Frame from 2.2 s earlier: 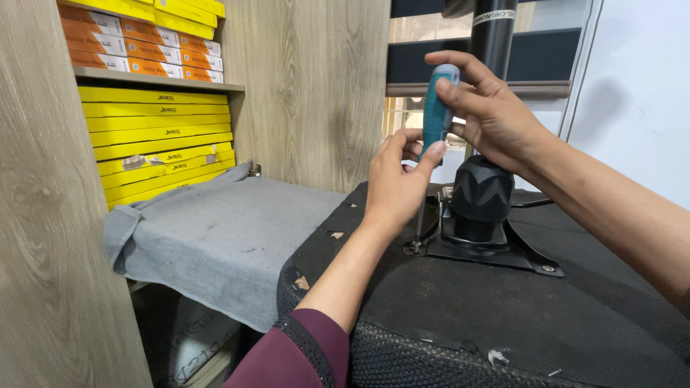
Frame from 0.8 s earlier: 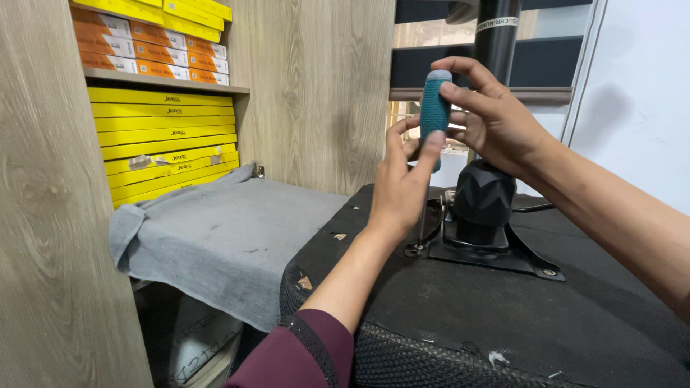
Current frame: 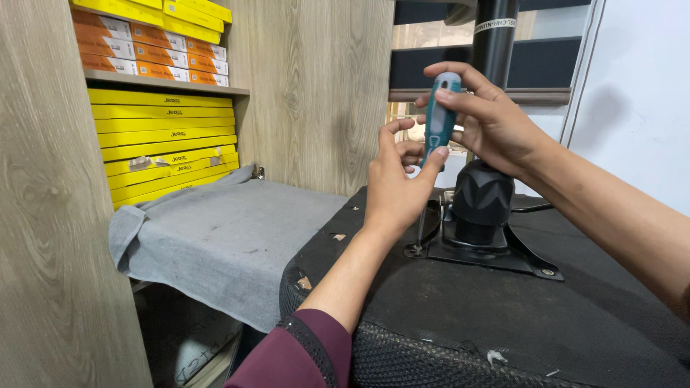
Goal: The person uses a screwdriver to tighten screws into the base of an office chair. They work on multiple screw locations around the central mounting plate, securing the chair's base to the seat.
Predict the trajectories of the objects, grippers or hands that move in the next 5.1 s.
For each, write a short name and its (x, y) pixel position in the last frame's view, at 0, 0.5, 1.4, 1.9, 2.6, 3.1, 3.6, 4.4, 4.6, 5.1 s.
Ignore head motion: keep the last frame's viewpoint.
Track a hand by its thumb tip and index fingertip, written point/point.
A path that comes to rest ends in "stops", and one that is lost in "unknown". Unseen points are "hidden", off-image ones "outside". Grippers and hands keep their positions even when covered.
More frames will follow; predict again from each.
left hand: (444, 150)/(412, 122) (448, 154)/(423, 127) (455, 147)/(423, 125) (434, 147)/(426, 129) (451, 156)/(417, 125) (443, 150)/(416, 129) (447, 152)/(424, 131) (435, 143)/(419, 137) (440, 151)/(420, 138) (445, 153)/(424, 142)

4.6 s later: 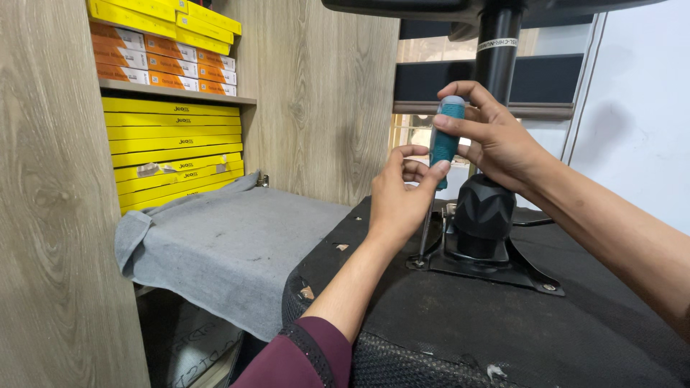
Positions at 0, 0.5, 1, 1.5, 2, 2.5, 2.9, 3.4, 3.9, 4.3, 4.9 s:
left hand: (444, 167)/(424, 154) (448, 169)/(429, 158) (441, 162)/(418, 148) (431, 158)/(417, 143) (438, 165)/(409, 141) (460, 176)/(412, 137) (452, 170)/(418, 143) (448, 176)/(422, 160) stops
right hand: (440, 119)/(436, 96) (443, 115)/(433, 96) (445, 118)/(437, 97) (449, 113)/(432, 96) (451, 111)/(432, 94) (440, 123)/(431, 94) (450, 114)/(434, 97) (448, 119)/(430, 95) (450, 113)/(432, 99) (444, 113)/(431, 104) (440, 127)/(433, 100)

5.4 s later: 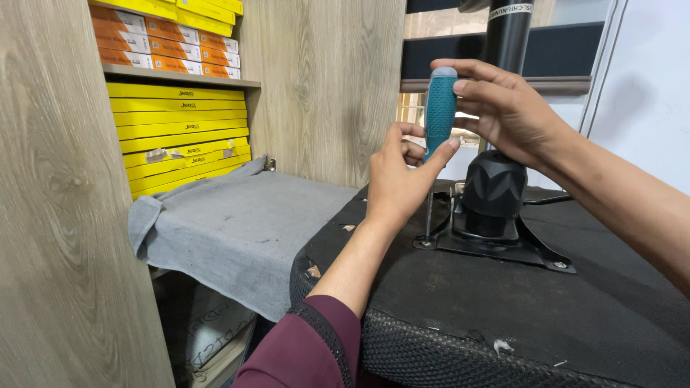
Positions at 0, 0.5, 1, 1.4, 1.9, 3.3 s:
left hand: (455, 146)/(423, 138) (452, 145)/(433, 148) (448, 141)/(436, 150) (454, 154)/(434, 158) stops
right hand: (457, 88)/(435, 71) (456, 95)/(438, 71) (452, 102)/(446, 72) (454, 103)/(436, 69) (443, 108)/(442, 76) (445, 115)/(440, 69)

